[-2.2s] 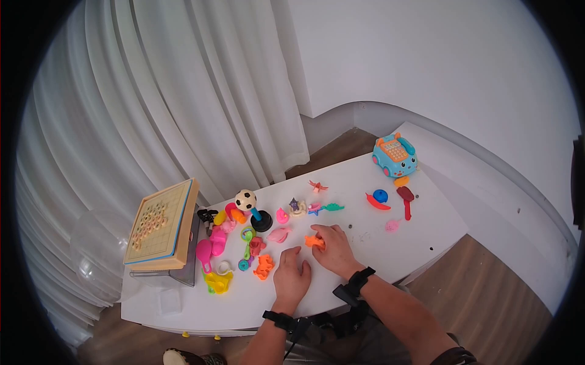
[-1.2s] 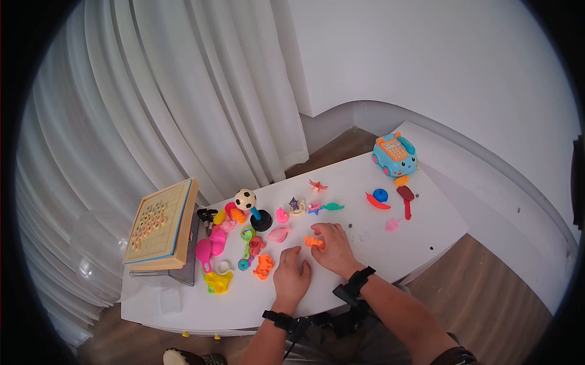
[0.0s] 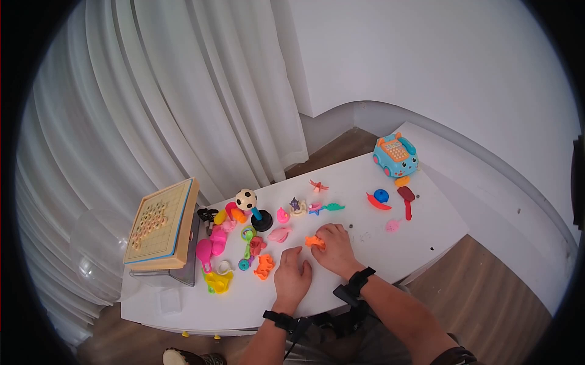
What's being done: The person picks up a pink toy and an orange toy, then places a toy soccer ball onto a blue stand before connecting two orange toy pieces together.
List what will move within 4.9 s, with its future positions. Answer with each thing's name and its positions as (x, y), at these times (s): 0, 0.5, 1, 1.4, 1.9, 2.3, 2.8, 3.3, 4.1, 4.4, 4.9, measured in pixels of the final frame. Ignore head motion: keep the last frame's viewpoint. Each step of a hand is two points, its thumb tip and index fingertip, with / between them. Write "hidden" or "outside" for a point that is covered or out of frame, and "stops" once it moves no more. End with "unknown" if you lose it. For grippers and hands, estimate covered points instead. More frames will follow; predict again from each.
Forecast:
orange plastic animal-shaped toy piece: (314, 240) (315, 240) (316, 240) (316, 239) (316, 239) (315, 239) (312, 236) (313, 241) (312, 240) (315, 236) (320, 229)
orange plastic toy half: (313, 243) (313, 243) (314, 242) (314, 242) (315, 242) (313, 240) (310, 238) (311, 244) (310, 242) (313, 239) (317, 231)
left hand: (306, 262)/(300, 249) (306, 263)/(300, 249) (306, 263)/(300, 250) (306, 264)/(300, 250) (306, 264)/(300, 250) (306, 263)/(300, 250) (307, 263)/(300, 250) (307, 264)/(300, 249) (308, 265)/(292, 243) (311, 258)/(298, 234) (318, 241)/(309, 221)

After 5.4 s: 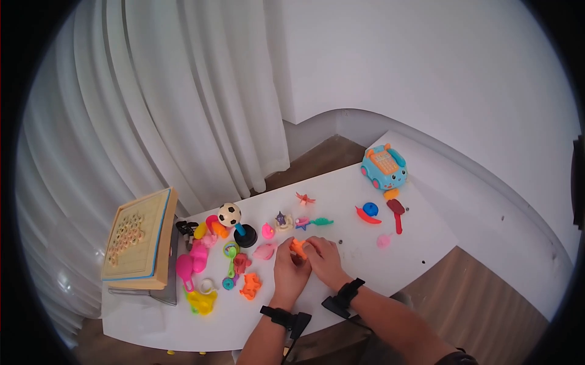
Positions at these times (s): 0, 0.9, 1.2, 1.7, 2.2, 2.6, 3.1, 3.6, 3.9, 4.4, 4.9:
orange plastic animal-shaped toy piece: (299, 247) (307, 247) (303, 247) (310, 248) (310, 259) (305, 258) stops
orange plastic toy half: (296, 250) (298, 257) (302, 258) (300, 260) (302, 263) stops
left hand: (309, 258)/(294, 239) (310, 263)/(290, 247) (313, 264)/(293, 246) (308, 267)/(289, 248) (311, 268)/(297, 249) (311, 268)/(297, 249) (307, 269)/(296, 250) (303, 267)/(297, 252) (303, 266)/(294, 250) stops
right hand: (304, 249)/(305, 247) (313, 244)/(313, 238) (310, 248)/(311, 244) (320, 249)/(315, 245) (316, 251)/(309, 253) (309, 253)/(305, 252) (302, 261)/(301, 252) stops

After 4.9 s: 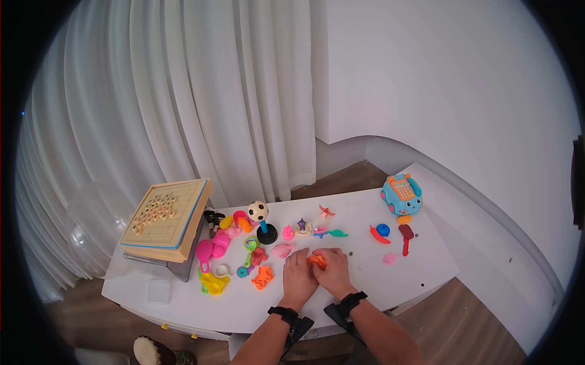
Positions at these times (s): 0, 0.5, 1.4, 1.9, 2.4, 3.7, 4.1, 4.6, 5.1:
orange plastic animal-shaped toy piece: (318, 260) (318, 261) (319, 257) (313, 257) (319, 253) (320, 252) (325, 248) (317, 258) (315, 256)
right hand: (315, 264)/(316, 253) (312, 266)/(313, 252) (315, 260)/(319, 248) (319, 256)/(318, 251) (328, 252)/(327, 247) (320, 256)/(326, 246) (329, 251)/(331, 245) (318, 258)/(318, 254) (320, 258)/(318, 254)

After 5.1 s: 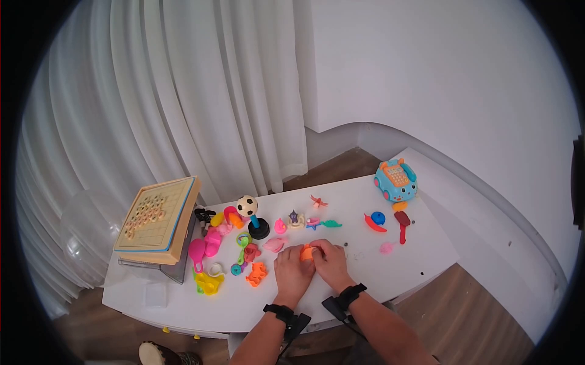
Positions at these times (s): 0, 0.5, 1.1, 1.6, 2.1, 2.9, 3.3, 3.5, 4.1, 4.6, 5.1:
right hand: (313, 251)/(312, 246) (312, 251)/(312, 245) (315, 250)/(316, 244) (326, 244)/(326, 240) (314, 252)/(312, 249) (311, 254)/(312, 247) (312, 251)/(315, 245) (314, 250)/(316, 244) (311, 252)/(311, 249) (312, 248)/(311, 246) (309, 253)/(313, 250)

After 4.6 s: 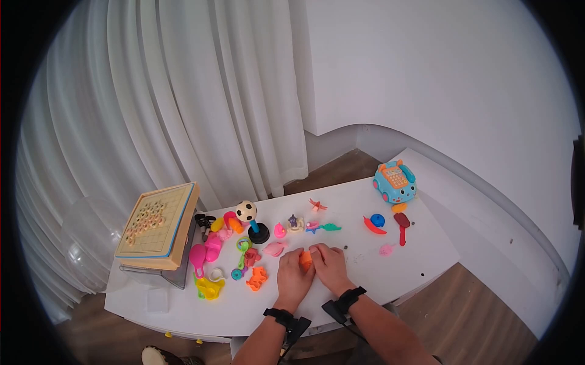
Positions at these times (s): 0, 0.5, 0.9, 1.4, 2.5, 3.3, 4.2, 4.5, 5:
left hand: (312, 266)/(302, 250) (313, 266)/(304, 251) (312, 264)/(304, 251) (313, 264)/(302, 250) (298, 257)/(295, 254) (297, 261)/(294, 256) (301, 259)/(300, 254) (292, 260)/(293, 257) (292, 260)/(292, 259)
right hand: (311, 252)/(311, 250) (308, 256)/(313, 254) (313, 251)/(313, 252) (317, 250)/(317, 250) (323, 247)/(321, 247) (311, 266)/(310, 259) (313, 266)/(308, 257) (310, 270)/(306, 259) (319, 259)/(323, 260)

